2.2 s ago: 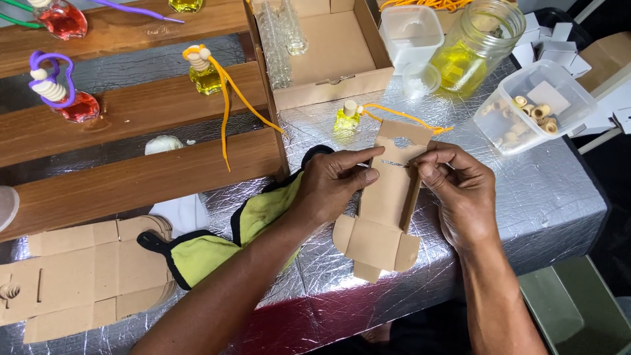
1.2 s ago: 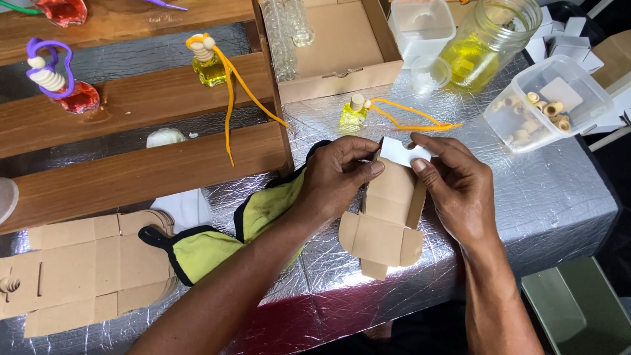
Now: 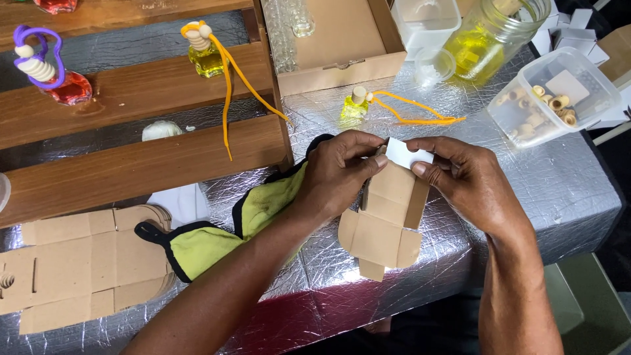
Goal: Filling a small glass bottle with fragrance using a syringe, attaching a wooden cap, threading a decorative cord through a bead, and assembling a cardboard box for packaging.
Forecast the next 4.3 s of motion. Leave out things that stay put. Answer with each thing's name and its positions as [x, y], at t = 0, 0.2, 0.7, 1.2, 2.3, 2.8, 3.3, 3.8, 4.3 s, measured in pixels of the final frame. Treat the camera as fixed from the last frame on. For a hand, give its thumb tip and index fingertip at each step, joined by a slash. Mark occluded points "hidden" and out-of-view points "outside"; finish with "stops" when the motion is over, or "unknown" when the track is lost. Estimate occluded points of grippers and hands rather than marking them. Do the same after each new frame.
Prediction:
small folding cardboard box: [387, 202] [388, 202] [387, 199] [382, 201] [378, 202] [385, 207] [412, 201] [410, 192] [414, 152]
left hand: [386, 160]/[384, 146] [383, 159]/[384, 144] [390, 160]/[387, 150] [385, 160]/[379, 147] [381, 158]/[381, 151] [383, 162]/[385, 146] [383, 174]/[375, 146] [384, 176]/[387, 151] [365, 154]/[366, 142]
right hand: [414, 169]/[407, 147] [414, 168]/[404, 144] [415, 164]/[406, 141] [426, 174]/[411, 140] [404, 173]/[407, 145] [407, 161]/[410, 134] [420, 170]/[411, 133] [406, 169]/[399, 152] [431, 188]/[435, 168]

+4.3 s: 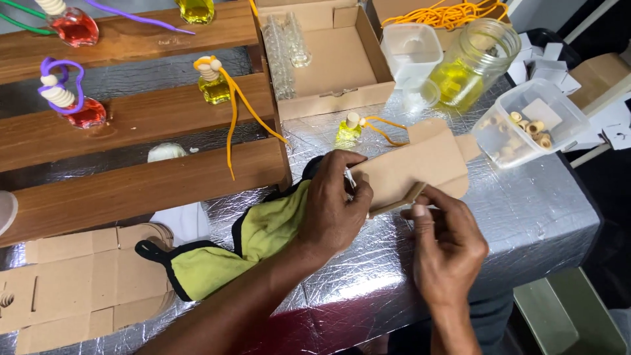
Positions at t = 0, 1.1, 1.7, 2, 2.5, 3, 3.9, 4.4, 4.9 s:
small folding cardboard box: [404, 173] [395, 184] [393, 193] [399, 183] [393, 192] [387, 181] [388, 181] [381, 186] [382, 172]
small yellow fragrance bottle with orange cord: [349, 131] [349, 131] [345, 133] [402, 107] [377, 190] [366, 191] [368, 191] [369, 194] [369, 188]
left hand: [360, 175]/[360, 164] [366, 181]/[363, 169] [370, 186]/[366, 169] [374, 178]/[366, 171] [363, 167]/[365, 163] [357, 161]/[360, 161] [359, 167]/[358, 160] [359, 170]/[355, 165] [355, 167]/[353, 158]
right hand: [420, 206]/[423, 188] [409, 169]/[404, 176] [351, 125]/[345, 112] [411, 94]/[409, 83] [382, 173]/[382, 166] [414, 167]/[413, 160] [413, 197]/[405, 176] [385, 166]/[373, 157] [375, 179]/[380, 164]

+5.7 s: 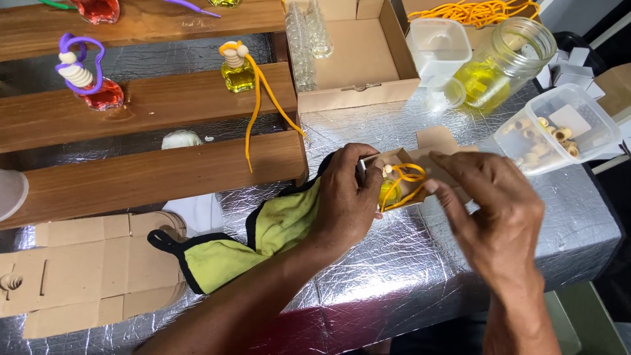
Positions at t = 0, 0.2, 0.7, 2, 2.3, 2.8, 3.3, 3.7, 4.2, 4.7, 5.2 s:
small folding cardboard box: [408, 176] [406, 176] [422, 176] [412, 168] [409, 166] [414, 160] [416, 160] [423, 166] [422, 158] [413, 153] [410, 155]
left hand: [378, 164]/[377, 158] [382, 167]/[379, 158] [378, 165]/[380, 155] [376, 164]/[382, 144] [374, 160]/[378, 142] [377, 161]/[383, 144] [391, 158]/[388, 145] [379, 155]/[381, 140] [379, 155]/[381, 136] [379, 153]/[385, 139] [375, 154]/[380, 137]
right hand: [431, 185]/[442, 157] [410, 188]/[409, 173] [464, 178]/[476, 146] [409, 181]/[413, 166] [408, 195]/[404, 170] [402, 179]/[392, 165] [393, 183]/[385, 184] [446, 174]/[444, 166] [420, 188]/[421, 182] [396, 165]/[400, 159] [413, 150]/[411, 138]

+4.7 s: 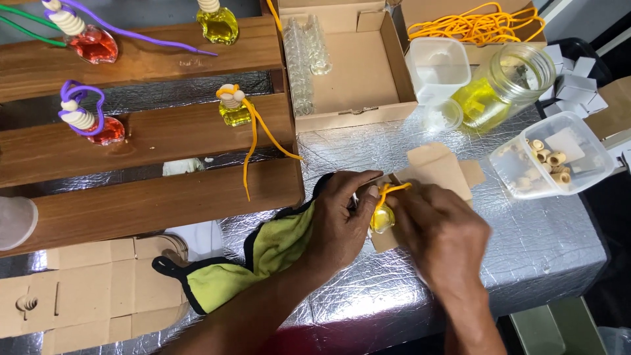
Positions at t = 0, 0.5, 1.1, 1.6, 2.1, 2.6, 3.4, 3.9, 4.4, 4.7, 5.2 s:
small folding cardboard box: [406, 189] [404, 190] [403, 186] [400, 185] [396, 178] [390, 174] [381, 171] [387, 172] [391, 177] [390, 196] [377, 196]
small yellow fragrance bottle with orange cord: [382, 214] [380, 213] [380, 212] [374, 205] [376, 203] [378, 204] [371, 205] [373, 203] [375, 204] [372, 203] hidden
left hand: [374, 188]/[380, 174] [370, 188]/[376, 170] [377, 190]/[374, 171] [364, 185]/[361, 171] [356, 188]/[362, 156] [363, 188]/[361, 166] [386, 197]/[366, 181] [390, 199]/[370, 176] [386, 198]/[370, 167] [387, 197]/[362, 169] [385, 211]/[358, 165]
right hand: [390, 199]/[394, 193] [406, 189]/[405, 176] [397, 207]/[387, 193] [396, 232]/[412, 200] [368, 255]/[423, 194] [378, 237]/[422, 190] [398, 235]/[440, 176] [411, 198]/[411, 179] [414, 208]/[446, 141] [409, 210]/[410, 176] [386, 228]/[391, 194]

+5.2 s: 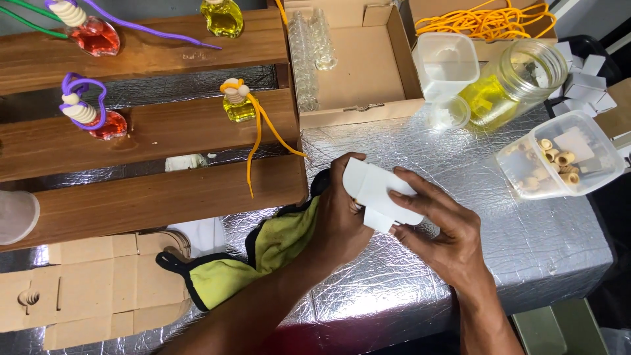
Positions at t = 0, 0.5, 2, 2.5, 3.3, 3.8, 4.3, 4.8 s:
small folding cardboard box: [381, 194] [399, 191] [431, 210] [413, 206] [426, 208] [428, 204] stops
left hand: [389, 209]/[362, 162] [402, 211]/[398, 162] [411, 225]/[414, 177] [415, 218]/[420, 179] [405, 212]/[414, 178] stops
right hand: [390, 227]/[395, 192] [412, 231]/[415, 198] [475, 212]/[453, 179] [399, 232]/[403, 173] [432, 246]/[451, 168] [458, 240]/[453, 160] [455, 240]/[453, 155] [456, 237]/[460, 158]

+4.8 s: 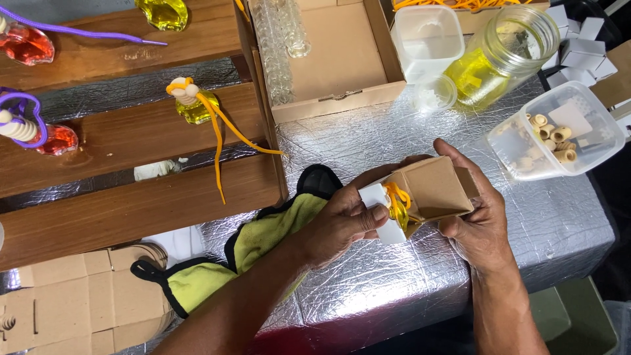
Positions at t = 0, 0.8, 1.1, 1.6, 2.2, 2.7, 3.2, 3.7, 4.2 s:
small folding cardboard box: [415, 198] [418, 204] [418, 202] [419, 205] [407, 205] [399, 209] [395, 212] [382, 204] [373, 191]
left hand: [387, 209]/[398, 172] [393, 213]/[404, 171] [391, 214]/[405, 172] [390, 215]/[404, 175] [392, 217]/[398, 172] [394, 220]/[399, 168] [394, 218]/[397, 160] [385, 203]/[388, 158] [371, 186]/[378, 158]
right hand: [442, 231]/[444, 144] [418, 236]/[436, 161] [421, 232]/[442, 160] [426, 241]/[443, 165] [411, 238]/[412, 159] [402, 243]/[398, 175] [396, 249]/[384, 178] [356, 259]/[397, 162] [368, 220]/[394, 168]

